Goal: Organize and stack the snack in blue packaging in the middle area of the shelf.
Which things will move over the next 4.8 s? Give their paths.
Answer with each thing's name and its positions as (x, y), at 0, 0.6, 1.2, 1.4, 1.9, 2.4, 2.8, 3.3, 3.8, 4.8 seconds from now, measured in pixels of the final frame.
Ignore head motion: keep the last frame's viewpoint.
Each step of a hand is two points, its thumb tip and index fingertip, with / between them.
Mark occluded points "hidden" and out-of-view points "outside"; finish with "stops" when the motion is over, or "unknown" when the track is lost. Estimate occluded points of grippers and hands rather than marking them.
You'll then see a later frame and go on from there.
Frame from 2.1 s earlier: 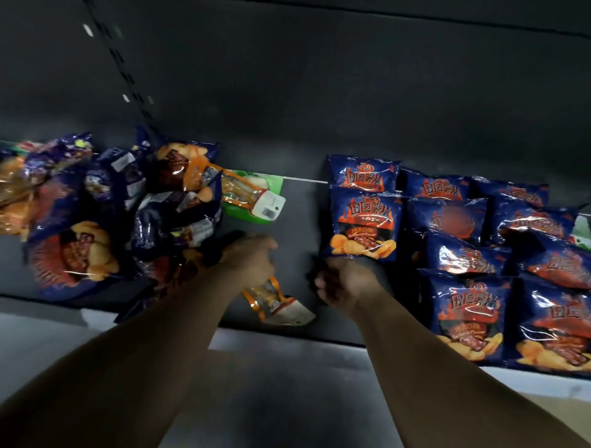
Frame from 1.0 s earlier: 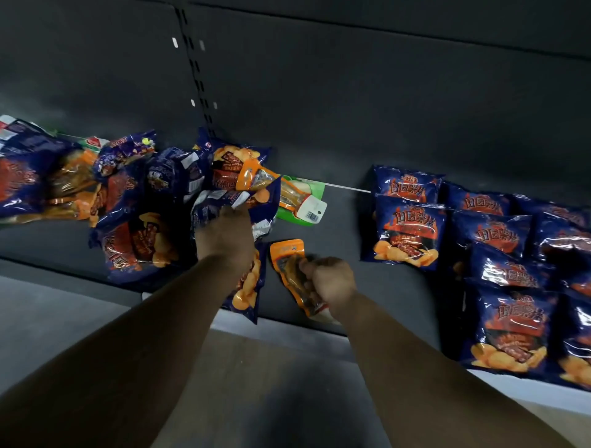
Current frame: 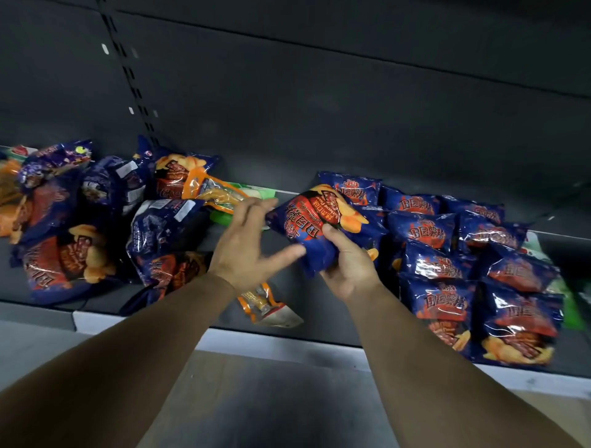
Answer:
blue chip bag: (319, 224) (281, 219) (323, 244) (334, 236) (338, 254) (347, 261) (349, 260) (349, 262) (351, 259) (368, 265)
left hand: (303, 244)/(278, 198) (292, 221)/(278, 219) (308, 197)/(273, 164) (329, 241)/(309, 230) (330, 270)/(322, 260) (341, 274)/(326, 266) (338, 274)/(324, 271) (343, 261)/(330, 259) (342, 258)/(327, 253) (186, 241)/(149, 203)
right hand: (318, 228)/(320, 222) (328, 230)/(332, 237) (333, 231)/(339, 228) (344, 226)/(347, 227) (352, 259)/(360, 265) (366, 268)/(389, 267) (352, 276)/(395, 260) (352, 291)/(359, 252) (347, 288)/(356, 253) (235, 269)/(244, 247)

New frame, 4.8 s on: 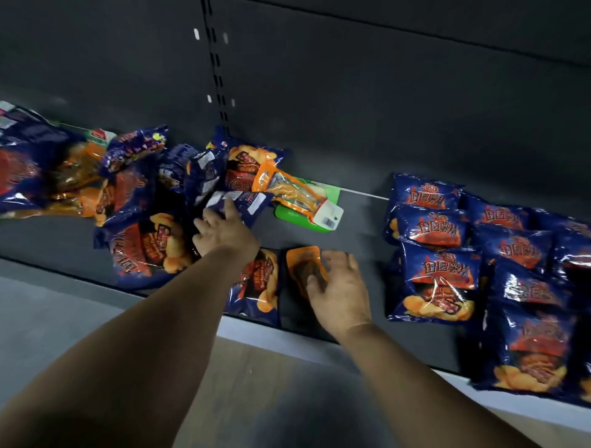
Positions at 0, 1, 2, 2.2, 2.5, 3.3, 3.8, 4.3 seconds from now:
blue chip bag: (235, 209) (334, 202) (395, 238) (370, 191) (414, 219) (400, 243) (422, 252) (414, 305)
left hand: (257, 236)/(224, 195) (307, 205)/(317, 193) (396, 242)/(377, 224) (375, 202)/(352, 199) (420, 238)/(403, 223) (393, 220)/(381, 214) (415, 260)/(407, 247) (416, 337)/(402, 298)
right hand: (313, 272)/(320, 250) (380, 205)/(355, 218) (419, 233)/(422, 238) (429, 228)/(402, 236) (429, 228)/(431, 233) (412, 247)/(416, 242) (445, 257)/(460, 257) (450, 312)/(471, 309)

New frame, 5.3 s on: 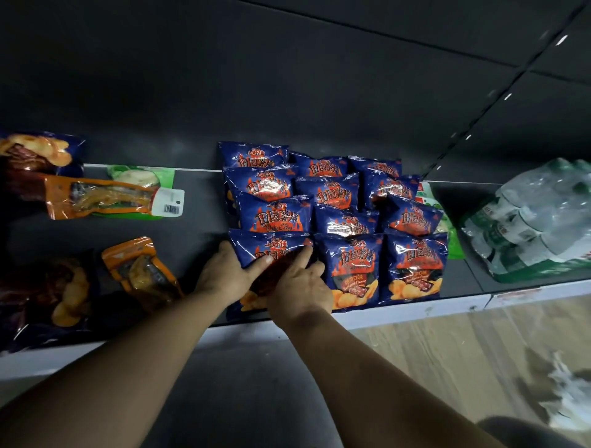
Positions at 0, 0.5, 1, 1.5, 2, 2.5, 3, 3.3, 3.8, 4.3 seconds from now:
blue chip bag: (271, 268) (273, 268) (288, 269) (282, 269) stops
blue chip bag: (46, 296) (46, 296) (46, 296) (46, 296) (32, 301) (72, 305) (84, 308) (81, 300) (73, 286) (77, 245)
orange and clear snack packet: (145, 275) (145, 275) (145, 275) (145, 275) (145, 275) (145, 275) (130, 267) (139, 269) (138, 266) (77, 322)
left hand: (269, 255)/(236, 251) (268, 265)/(243, 252) (239, 229)/(224, 249) (119, 258)/(110, 273) (141, 256)/(126, 249) (105, 292)/(88, 256) (97, 288)/(87, 256) (81, 267)/(74, 246) (67, 235)/(54, 214) (19, 195)/(13, 196)
right hand: (279, 283)/(316, 239) (275, 275)/(303, 233) (244, 253)/(259, 235) (144, 255)/(156, 248) (159, 263)/(178, 254) (114, 243)/(143, 232) (103, 261)/(135, 249) (119, 256)/(162, 248) (134, 275)/(161, 257) (73, 282)/(92, 271)

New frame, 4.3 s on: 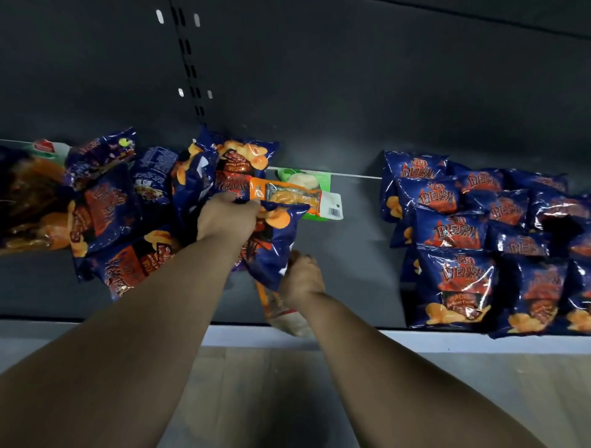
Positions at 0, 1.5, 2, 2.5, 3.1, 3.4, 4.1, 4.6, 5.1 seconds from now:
blue chip bag: (265, 238) (263, 243) (267, 247) (269, 221) (323, 211) (325, 218) (349, 236) (331, 247) (322, 211)
orange and clear snack packet: (282, 308) (249, 295) stops
green snack pouch: (304, 185) (304, 185) (289, 187) (268, 189) stops
left hand: (255, 196)/(241, 195) (243, 193)/(238, 184) (244, 197)/(240, 189) (231, 181)/(235, 185) (312, 174)/(297, 187) (327, 208)/(314, 197) (345, 205)/(303, 178) (336, 253)/(327, 238) (332, 216)/(325, 220)

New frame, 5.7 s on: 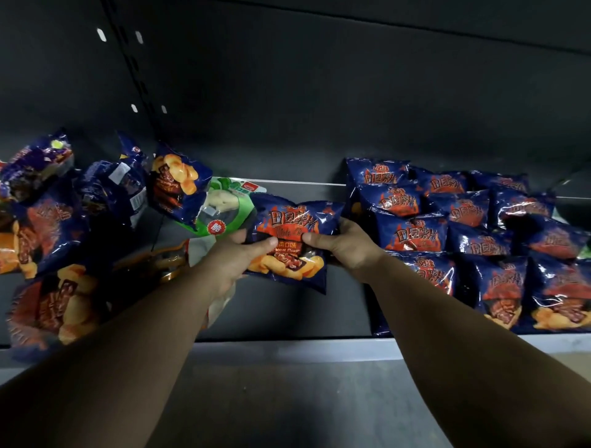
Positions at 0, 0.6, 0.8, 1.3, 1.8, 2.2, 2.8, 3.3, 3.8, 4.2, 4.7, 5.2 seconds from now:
blue chip bag: (291, 240) (300, 194) (303, 186) (307, 174) (304, 179) (301, 174) stops
blue chip bag: (176, 185) (176, 185) (176, 185) (176, 185) (176, 185) (177, 169) (188, 168) (282, 259) (293, 242) (270, 236) (281, 249) (293, 248)
left hand: (279, 240)/(276, 234) (282, 209)/(268, 192) (286, 206)/(273, 199) (295, 200)/(295, 193) (228, 199)/(212, 183) (221, 177)/(194, 154) (194, 182)/(193, 155) (245, 273)/(290, 271) (231, 265)/(276, 221) (278, 216)/(261, 207) (271, 201)/(259, 212) (247, 196)/(253, 212)
right hand: (301, 237)/(306, 224) (319, 216)/(321, 209) (325, 207)/(325, 202) (322, 203)/(345, 187) (302, 222)/(317, 212) (280, 231)/(291, 223) (271, 234)/(282, 231) (347, 190)/(318, 229) (299, 227)/(304, 226) (282, 224)/(287, 208) (290, 235)/(294, 222) (301, 236)/(307, 224)

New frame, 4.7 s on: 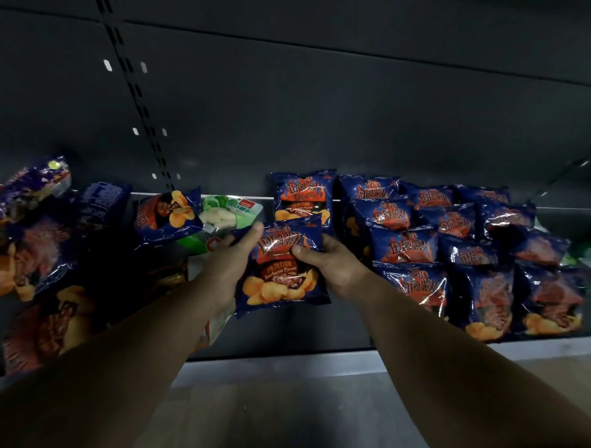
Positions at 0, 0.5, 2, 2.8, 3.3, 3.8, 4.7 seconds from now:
blue chip bag: (282, 265) (293, 264) (291, 217) (286, 221) (308, 211) stops
blue chip bag: (167, 215) (167, 215) hidden hidden (235, 217) (266, 235) (312, 247)
left hand: (271, 219)/(258, 229) (246, 214)/(252, 229) unknown
right hand: (289, 251)/(292, 238) (299, 252)/(304, 240) (284, 216)/(313, 194) (282, 246)/(299, 219) (278, 213)/(303, 197) (284, 229)/(278, 228) (334, 238)/(350, 231)

